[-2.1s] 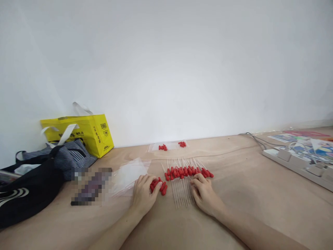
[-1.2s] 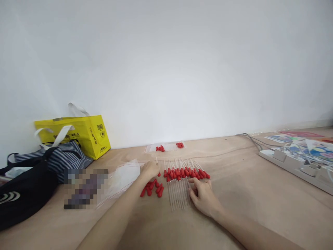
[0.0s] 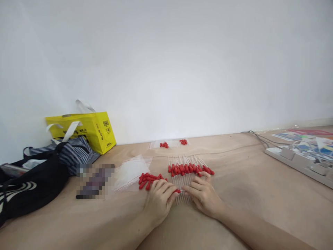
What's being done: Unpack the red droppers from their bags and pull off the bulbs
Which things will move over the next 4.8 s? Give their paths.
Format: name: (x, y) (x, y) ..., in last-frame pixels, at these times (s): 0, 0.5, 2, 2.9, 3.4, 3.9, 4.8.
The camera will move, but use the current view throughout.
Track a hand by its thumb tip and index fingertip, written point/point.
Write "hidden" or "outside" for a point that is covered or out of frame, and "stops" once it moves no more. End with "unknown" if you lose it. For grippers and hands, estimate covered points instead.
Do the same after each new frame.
clear dropper tube: (187, 192) (188, 194) (194, 182) hidden hidden hidden hidden
red rubber bulb: (177, 191) (178, 195) (158, 171) hidden hidden hidden hidden
clear dropper tube: hidden hidden (169, 162) (170, 160) (188, 193) (186, 198) (187, 201)
red rubber bulb: hidden hidden (170, 169) (169, 165) (176, 193) (177, 198) (179, 202)
left hand: (176, 192)/(178, 190) (174, 194)/(174, 200) (158, 170)/(156, 170) (168, 167)/(168, 174) (172, 194)/(174, 194) (178, 196)/(176, 200) (177, 200)/(176, 207)
right hand: (187, 190)/(180, 190) (191, 192)/(186, 197) (200, 183)/(195, 182) (203, 176)/(199, 177) (187, 192)/(183, 188) (186, 196)/(185, 200) (188, 200)/(187, 204)

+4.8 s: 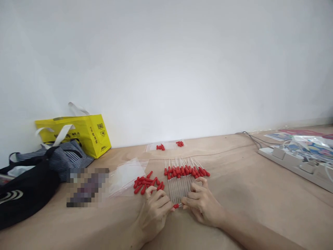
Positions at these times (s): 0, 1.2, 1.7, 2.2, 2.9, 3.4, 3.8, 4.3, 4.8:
clear dropper tube: (183, 205) (187, 187) hidden hidden hidden hidden hidden hidden hidden
clear dropper tube: (165, 164) hidden (169, 161) (180, 186) (181, 202) (189, 184) (195, 177) hidden hidden
red rubber bulb: (165, 172) hidden hidden (168, 189) (174, 203) (156, 190) (155, 167) hidden hidden
left hand: (174, 204)/(173, 212) (166, 173)/(165, 173) (178, 170)/(178, 171) (165, 193)/(168, 191) (172, 202)/(173, 207) (156, 190)/(158, 192) (155, 170)/(156, 168) (171, 169)/(167, 173) (162, 171)/(161, 175)
right hand: (185, 204)/(183, 207) (190, 185)/(187, 191) (185, 189)/(187, 193) (185, 191)/(180, 181) (183, 200)/(183, 204) (193, 186)/(188, 187) (201, 181)/(193, 178) (198, 185)/(191, 185) (197, 176)/(193, 178)

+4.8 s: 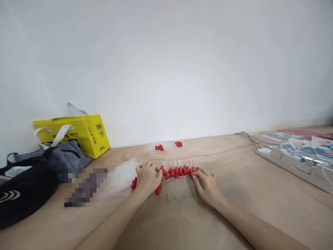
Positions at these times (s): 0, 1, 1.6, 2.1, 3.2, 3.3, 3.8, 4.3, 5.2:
clear dropper tube: (164, 163) (177, 202) (188, 184) (187, 181) hidden hidden hidden hidden hidden
red rubber bulb: (161, 169) (169, 203) (158, 196) (135, 182) hidden hidden hidden hidden hidden
clear dropper tube: hidden (162, 165) (162, 165) (162, 165) (163, 159) (163, 158) (175, 194) (175, 200) (194, 182)
red rubber bulb: hidden (163, 172) (163, 172) (163, 172) hidden hidden (165, 196) (168, 201) (150, 173)
left hand: (160, 171)/(159, 175) (169, 201)/(168, 205) (156, 195)/(161, 195) (138, 182)/(137, 181) unknown
right hand: (195, 177)/(191, 178) (180, 201)/(179, 203) (192, 187)/(184, 186) (191, 186)/(181, 183) (192, 178)/(189, 181) (193, 178)/(189, 180) (180, 196)/(175, 186) (180, 200)/(175, 201) (196, 182)/(190, 180)

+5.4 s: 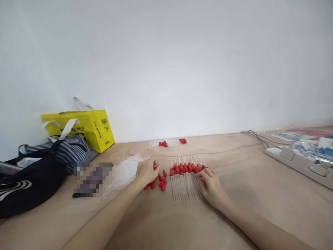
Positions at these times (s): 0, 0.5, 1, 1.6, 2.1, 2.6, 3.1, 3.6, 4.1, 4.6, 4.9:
clear dropper tube: (172, 163) (172, 161) (176, 173) (183, 196) (184, 199) (199, 189) (200, 181) hidden hidden hidden hidden
red rubber bulb: (172, 172) hidden hidden (175, 195) (176, 199) (157, 185) (157, 165) hidden hidden hidden hidden
clear dropper tube: hidden hidden hidden hidden hidden (175, 160) (175, 160) (174, 158) (174, 157) (184, 193) (183, 197)
red rubber bulb: hidden hidden hidden hidden hidden (174, 168) (174, 168) (174, 166) (173, 164) (173, 196) (175, 197)
left hand: (157, 167)/(157, 167) (172, 167)/(169, 171) unknown
right hand: (201, 179)/(196, 180) (195, 180)/(192, 183) (199, 175)/(195, 175) (183, 196)/(179, 195) (187, 199)/(186, 203) (196, 189)/(196, 196) (203, 181)/(197, 180) (196, 180)/(192, 181) (200, 175)/(195, 175) (186, 195)/(181, 190) (186, 195)/(180, 195)

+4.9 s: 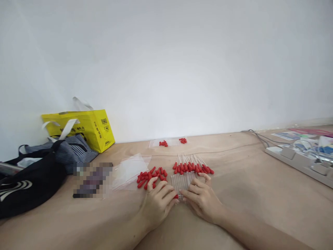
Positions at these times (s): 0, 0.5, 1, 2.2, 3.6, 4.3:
clear dropper tube: (183, 197) (183, 200) (183, 200) (203, 179) hidden hidden
red rubber bulb: (176, 197) (175, 200) (175, 201) (152, 166) hidden hidden
clear dropper tube: hidden hidden hidden hidden (191, 158) (188, 189)
left hand: (177, 198)/(178, 195) (177, 200)/(171, 202) (176, 200)/(169, 204) (151, 168)/(153, 165) (196, 170)/(197, 171) (176, 195)/(179, 186)
right hand: (186, 194)/(180, 194) (189, 198)/(186, 202) (190, 199)/(186, 202) (210, 183)/(204, 182) (208, 171)/(204, 173) (191, 189)/(183, 189)

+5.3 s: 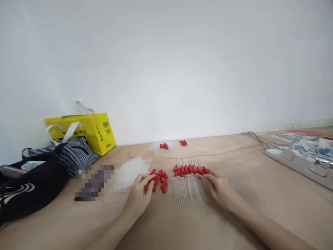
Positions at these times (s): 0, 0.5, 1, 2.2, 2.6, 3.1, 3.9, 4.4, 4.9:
red rubber bulb: (154, 178) (154, 169) hidden hidden hidden hidden hidden hidden hidden
clear dropper tube: hidden hidden (179, 160) (171, 171) (189, 183) (186, 197) (203, 177) (203, 185) hidden
red rubber bulb: hidden hidden hidden (166, 179) (176, 188) (177, 197) (161, 177) hidden hidden
dropper with red bulb: hidden hidden hidden hidden hidden hidden (176, 166) (182, 164) (187, 163)
left hand: (153, 181)/(158, 177) (158, 169)/(156, 171) (188, 173)/(186, 172) (165, 182)/(167, 180) (171, 190)/(175, 190) (175, 197)/(177, 198) (164, 177)/(163, 178) (187, 172)/(185, 170) (190, 167)/(189, 169)
right hand: (209, 181)/(201, 181) (210, 185)/(205, 186) (207, 188)/(200, 190) (206, 185)/(199, 185) (198, 180)/(194, 173) (189, 196)/(184, 198) (209, 182)/(201, 177) (209, 184)/(204, 185) (205, 176)/(204, 183)

